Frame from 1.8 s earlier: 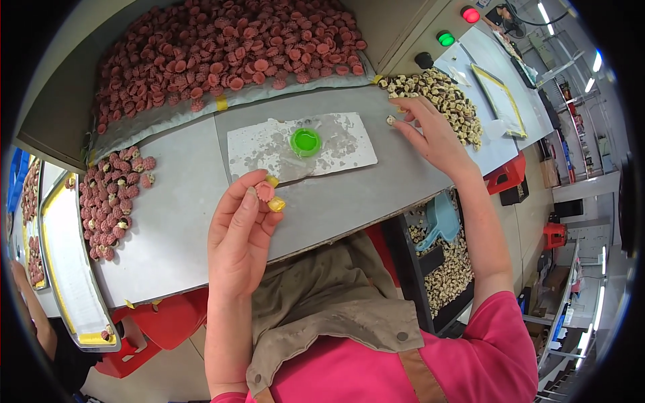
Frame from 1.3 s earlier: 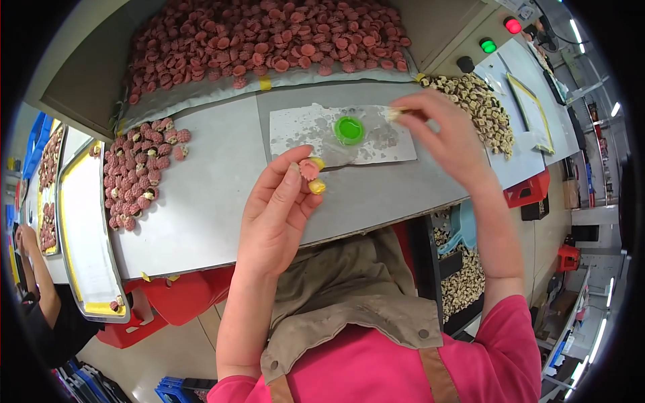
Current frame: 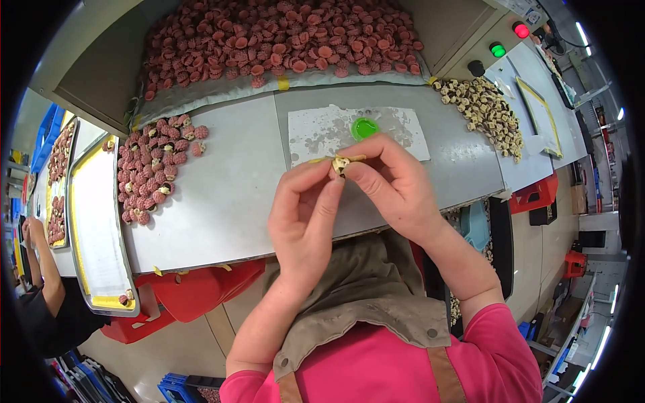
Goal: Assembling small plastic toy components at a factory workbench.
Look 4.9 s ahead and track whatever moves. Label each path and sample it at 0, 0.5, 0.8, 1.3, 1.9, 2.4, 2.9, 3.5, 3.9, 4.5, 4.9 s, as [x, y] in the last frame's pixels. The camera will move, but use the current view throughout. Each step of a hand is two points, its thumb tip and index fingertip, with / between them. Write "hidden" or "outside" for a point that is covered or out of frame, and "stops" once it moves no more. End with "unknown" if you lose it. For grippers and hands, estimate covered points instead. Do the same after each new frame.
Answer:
pink berry-shaped toy cap: [336, 170] [341, 172] [333, 170] [340, 171] [362, 182] [362, 190] [364, 192] [358, 186] [355, 184] [340, 178] [371, 182]
cream and brown toy head: [341, 165] [349, 170] [342, 167] [345, 170] [365, 189] [364, 198] [358, 192] [351, 185] [348, 184] [333, 182] [367, 187]
left hand: [333, 185]/[325, 161] [335, 183]/[332, 161] [327, 180]/[327, 158] [328, 178]/[330, 157] [372, 206]/[351, 154] [369, 208]/[347, 155] [351, 188]/[344, 151] [344, 177]/[339, 148] [337, 178]/[337, 151] [331, 182]/[336, 157] [371, 195]/[369, 170]
right hand: [348, 178]/[343, 161] [361, 175]/[360, 161] [358, 172]/[356, 156] [355, 180]/[353, 159] [357, 201]/[355, 173] [359, 206]/[360, 181] [360, 206]/[363, 175] [358, 198]/[357, 174] [359, 195]/[354, 171] [392, 190]/[388, 176] [518, 139]/[511, 131]

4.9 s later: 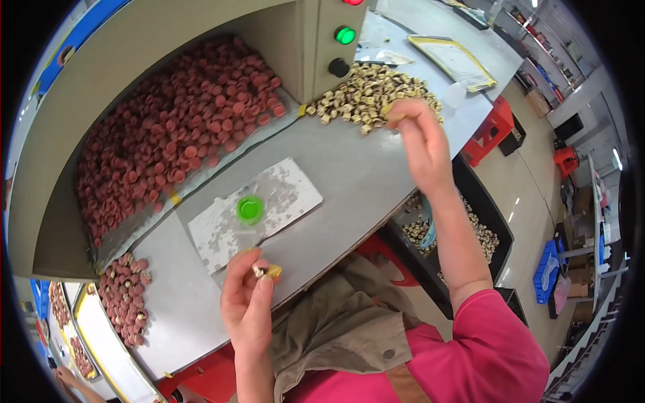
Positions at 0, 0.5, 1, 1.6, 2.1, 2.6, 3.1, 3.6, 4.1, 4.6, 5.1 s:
pink berry-shaped toy cap: [261, 266] [274, 263] [291, 258] [188, 298] [184, 300] [184, 298] [184, 297] [187, 300] stops
cream and brown toy head: [259, 272] [273, 269] [293, 264] [191, 304] [186, 305] [186, 303] [185, 301] [188, 303] stops
blue and green plaid cloth: hidden hidden hidden hidden [97, 242] [117, 238] [146, 254] [187, 280] [202, 278] [194, 268] [210, 290]
left hand: [263, 278]/[256, 255] [278, 275]/[268, 255] [293, 275]/[288, 253] [198, 307]/[178, 294] [193, 309]/[175, 295] unknown
right hand: [404, 125]/[391, 121] [460, 70]/[453, 69] [376, 82]/[366, 81] [108, 253]/[104, 253] [84, 245]/[82, 244] [101, 249]/[98, 248] [128, 258]/[122, 256] [163, 293]/[153, 287] [178, 293]/[177, 290] [168, 282]/[167, 276] [188, 301]/[179, 298]

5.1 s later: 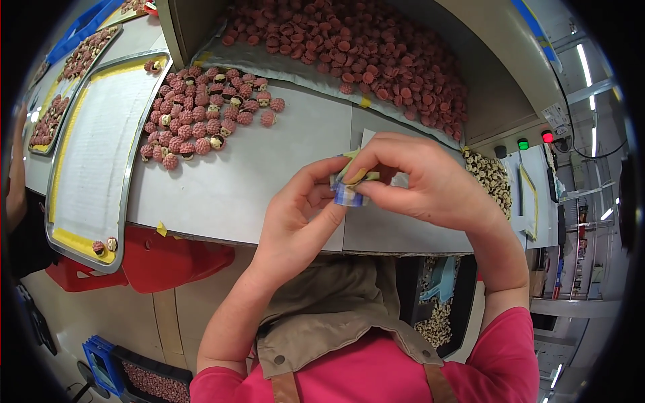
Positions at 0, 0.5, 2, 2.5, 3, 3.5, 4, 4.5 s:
pink berry-shaped toy cap: [348, 179] [349, 181] [315, 179] [88, 90] hidden hidden hidden hidden
cream and brown toy head: [341, 183] [340, 183] [311, 185] [87, 94] hidden hidden hidden hidden
blue and green plaid cloth: [349, 188] [351, 164] [294, 111] stops
left hand: [347, 198]/[341, 162] [345, 194]/[341, 158] [311, 196]/[312, 170] [94, 92]/[91, 86] [124, 69]/[127, 54] [313, 59]/[313, 47] [346, 48]/[348, 36] [402, 172]/[399, 161]
right hand: [371, 180]/[360, 169] [365, 169]/[356, 153] [353, 92]/[340, 81] [352, 273]/[353, 270] [352, 254]/[355, 248] [375, 263]/[379, 254] [490, 180]/[490, 174] [473, 171]/[475, 167]

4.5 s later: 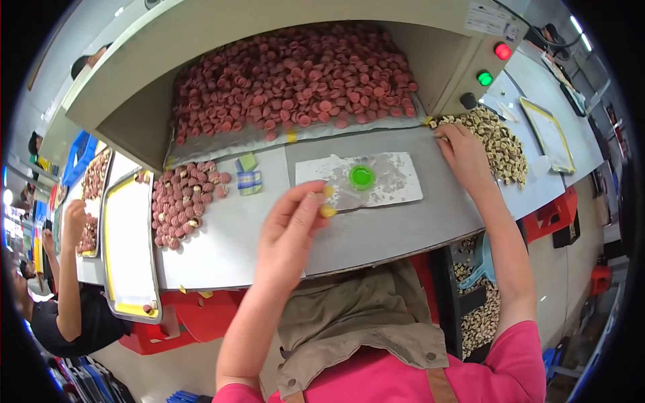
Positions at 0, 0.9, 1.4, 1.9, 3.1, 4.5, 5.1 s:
pink berry-shaped toy cap: [319, 198] [344, 215] [340, 211] [336, 205] [344, 215] [375, 242] hidden
cream and brown toy head: hidden [438, 180] [431, 174] [379, 171] [348, 213] [380, 245] hidden
left hand: [312, 200]/[314, 187] [328, 217]/[342, 197] [328, 215]/[334, 194] [326, 207]/[333, 188] [339, 222]/[337, 204] [377, 233]/[375, 207] [361, 226]/[363, 204]
right hand: [443, 141]/[443, 134] [444, 186]/[440, 173] [441, 180]/[437, 171] [391, 174]/[387, 162] [354, 220]/[352, 205] [370, 258]/[374, 233] [364, 245]/[365, 225]

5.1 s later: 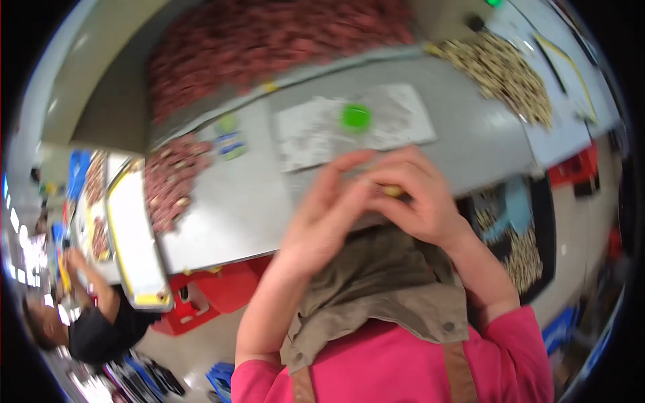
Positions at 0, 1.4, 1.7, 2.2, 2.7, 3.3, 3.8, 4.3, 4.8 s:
pink berry-shaped toy cap: hidden hidden [320, 154] [345, 168] [339, 163] [331, 162] stops
cream and brown toy head: hidden hidden hidden [464, 104] [456, 100] [414, 115] [403, 107] [467, 92] [460, 98]
left hand: [367, 183]/[370, 154] [256, 93]/[255, 83] [308, 149]/[316, 133] [327, 169]/[342, 148] [319, 169]/[336, 144] [310, 165]/[330, 140] stops
right hand: [375, 205]/[373, 180] [487, 107]/[483, 98] [480, 70]/[479, 61] [471, 114]/[467, 102] [466, 104]/[459, 93] [434, 100]/[424, 88] [414, 113]/[403, 100] [470, 101]/[466, 85] [469, 105]/[463, 88]

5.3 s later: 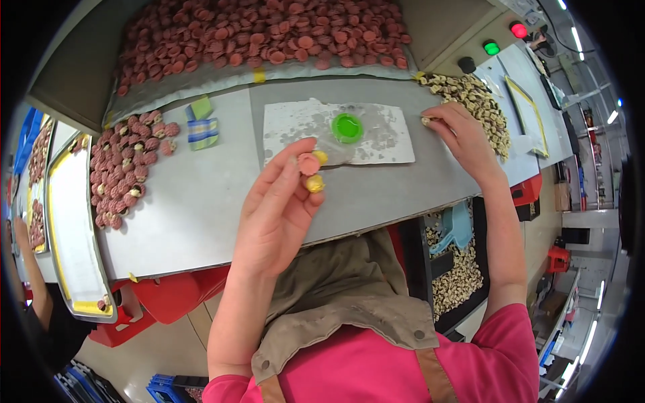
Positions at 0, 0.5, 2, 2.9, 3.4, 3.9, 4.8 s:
pink berry-shaped toy cap: [307, 163] [309, 166] [352, 199] [359, 204] [357, 200] hidden hidden
cream and brown toy head: [426, 120] [341, 122] [361, 200] [363, 210] [352, 199] hidden hidden
left hand: [283, 166]/[299, 141] [290, 171]/[303, 145] [345, 201]/[332, 152] [361, 201]/[348, 162] [345, 185]/[341, 162] [139, 181]/[142, 165] [225, 69]/[217, 53]
right hand: [432, 122]/[428, 115] [356, 126]/[350, 115] [358, 217]/[349, 190] [357, 227]/[358, 197] [357, 214]/[359, 187] [442, 163]/[444, 157] [439, 139]/[439, 123]

